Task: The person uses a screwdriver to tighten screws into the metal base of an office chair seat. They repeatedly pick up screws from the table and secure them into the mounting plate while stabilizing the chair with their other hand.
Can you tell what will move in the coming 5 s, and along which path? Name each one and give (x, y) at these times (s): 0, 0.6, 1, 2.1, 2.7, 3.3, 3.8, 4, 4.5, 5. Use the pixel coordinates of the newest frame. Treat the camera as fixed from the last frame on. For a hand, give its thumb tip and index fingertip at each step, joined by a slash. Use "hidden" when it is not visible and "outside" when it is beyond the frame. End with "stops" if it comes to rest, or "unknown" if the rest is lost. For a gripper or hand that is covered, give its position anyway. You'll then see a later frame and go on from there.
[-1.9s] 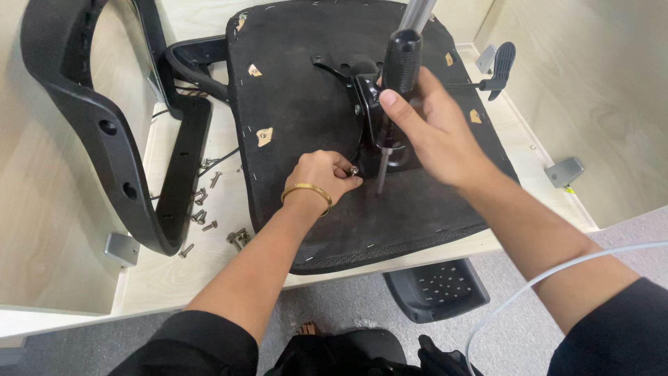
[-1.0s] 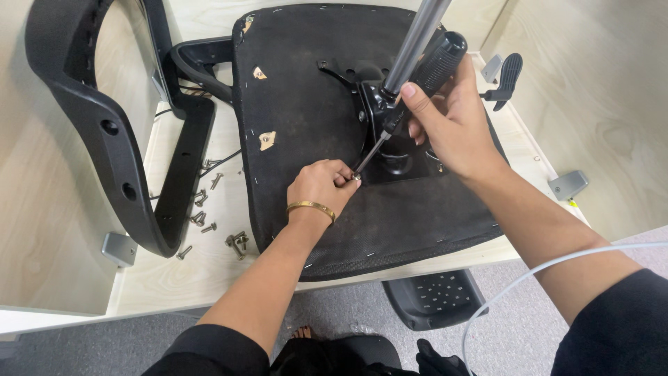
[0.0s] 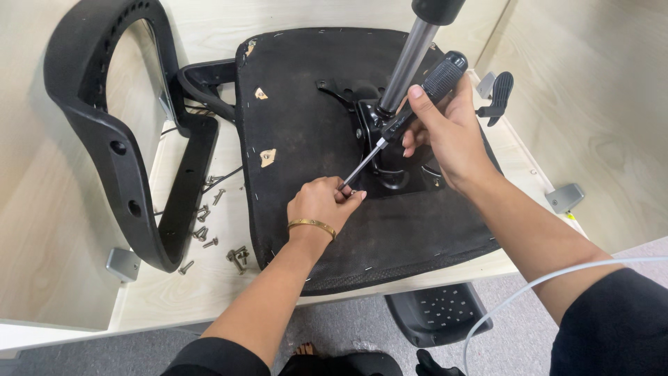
black-handled screwdriver: (407, 115) (402, 113) (401, 112) (394, 114) (390, 118) (371, 125) (358, 133) (360, 133) (373, 141) (369, 141)
left hand: (364, 195)/(344, 202) (361, 196)/(349, 188) (361, 198)/(348, 194) (362, 195)/(350, 190) (363, 195)/(350, 190) (363, 198)/(351, 192) (359, 196)/(355, 188) (362, 196)/(352, 192) stops
right hand: (415, 88)/(431, 82) (432, 76)/(451, 51) (413, 76)/(450, 40) (396, 87)/(423, 52) (393, 93)/(418, 53) (370, 118)/(380, 64) (342, 117)/(339, 78) (347, 117)/(349, 78) (358, 128)/(369, 92) (351, 129)/(369, 85)

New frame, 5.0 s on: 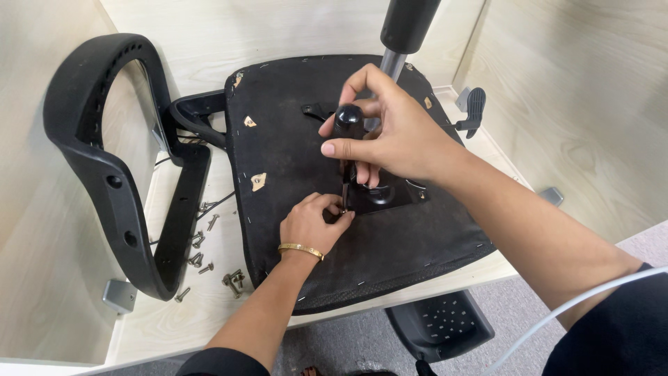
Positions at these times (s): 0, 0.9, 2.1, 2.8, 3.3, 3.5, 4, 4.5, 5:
left hand: (350, 214)/(341, 208) (347, 215)/(339, 209) (352, 228)/(323, 191) (350, 258)/(323, 182) stops
right hand: (330, 148)/(344, 106) (332, 138)/(326, 105) (333, 143)/(337, 106) (336, 144)/(348, 108) (339, 141)/(349, 109) (347, 135)/(347, 107) (337, 146)/(357, 116) (351, 138)/(351, 113) (347, 123)/(336, 103)

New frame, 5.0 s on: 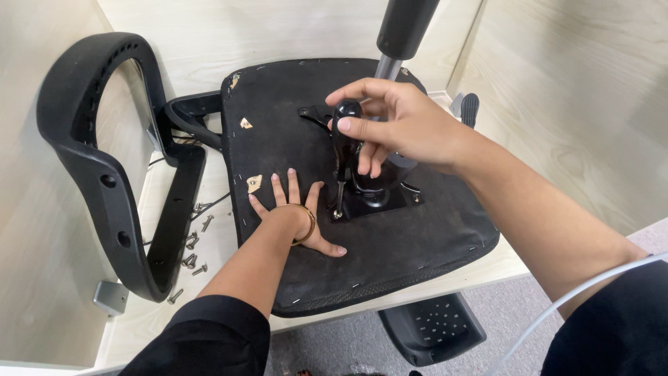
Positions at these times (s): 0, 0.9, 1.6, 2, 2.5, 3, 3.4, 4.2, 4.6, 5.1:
right hand: (342, 125)/(332, 104) (332, 126)/(324, 109) (339, 119)/(325, 97) (342, 125)/(330, 97) (345, 136)/(350, 106) (350, 116)/(354, 98) (354, 122)/(348, 100) (341, 134)/(351, 110) (334, 131)/(343, 109) (334, 119)/(336, 100)

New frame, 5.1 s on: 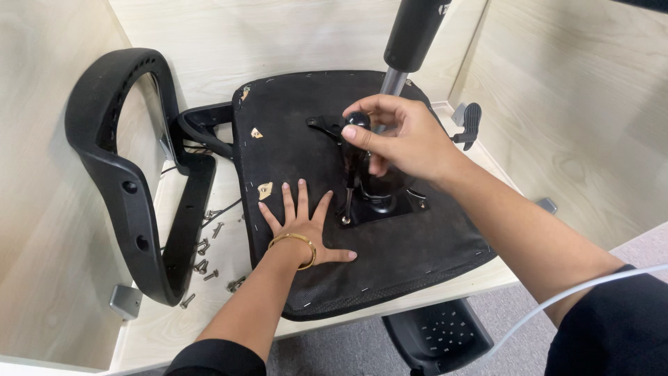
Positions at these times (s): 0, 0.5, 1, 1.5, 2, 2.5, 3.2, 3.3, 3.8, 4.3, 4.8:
left hand: (357, 262)/(328, 193) (353, 268)/(324, 197) (358, 264)/(328, 195) (362, 267)/(328, 196) (360, 275)/(328, 194) (361, 273)/(328, 194) (362, 273)/(329, 195) (362, 273)/(328, 194) (360, 275)/(328, 195) (361, 270)/(328, 194) (361, 269)/(329, 194)
right hand: (343, 131)/(344, 113) (342, 153)/(336, 128) (342, 154)/(361, 123) (348, 156)/(364, 128) (341, 150)/(356, 114) (340, 140)/(349, 120) (343, 145)/(351, 116) (342, 141)/(332, 120) (343, 139)/(336, 111) (336, 143)/(342, 114) (339, 147)/(350, 131)

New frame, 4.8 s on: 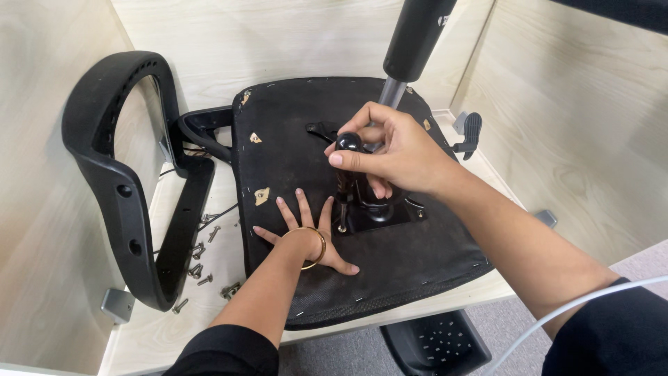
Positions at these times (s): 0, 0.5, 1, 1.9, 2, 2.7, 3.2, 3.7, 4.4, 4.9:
left hand: (359, 276)/(328, 200) (360, 274)/(327, 199) (363, 273)/(329, 200) (361, 269)/(329, 196) (362, 269)/(330, 196) (343, 263)/(333, 188) stops
right hand: (336, 155)/(347, 139) (336, 149)/(330, 135) (345, 141)/(351, 124) (345, 151)/(368, 129) (351, 151)/(371, 128) (344, 158)/(341, 132) (360, 158)/(363, 125) (354, 158)/(348, 129) (348, 154)/(360, 131) (355, 150)/(358, 127)

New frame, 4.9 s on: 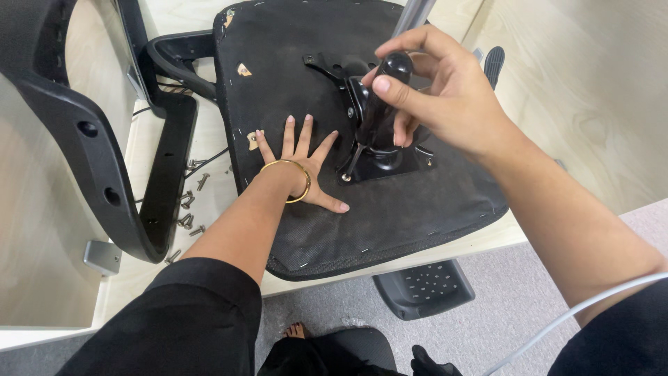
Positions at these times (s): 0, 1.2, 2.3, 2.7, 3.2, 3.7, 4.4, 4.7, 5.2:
black-handled screwdriver: (374, 113) (373, 117) (371, 122) (368, 117) (370, 115) (368, 120) (367, 117) (363, 123) (368, 124)
left hand: (346, 217)/(334, 134) (349, 219)/(336, 145) (309, 150)/(327, 136) (318, 141)/(321, 138) (321, 155)/(326, 130) stops
right hand: (378, 82)/(381, 51) (372, 76)/(381, 61) (369, 95)/(371, 76) (387, 78)/(361, 66) (374, 95)/(363, 72) (365, 103)/(374, 85) (369, 96)/(360, 72) (369, 109)/(361, 83) (377, 99)/(364, 80)

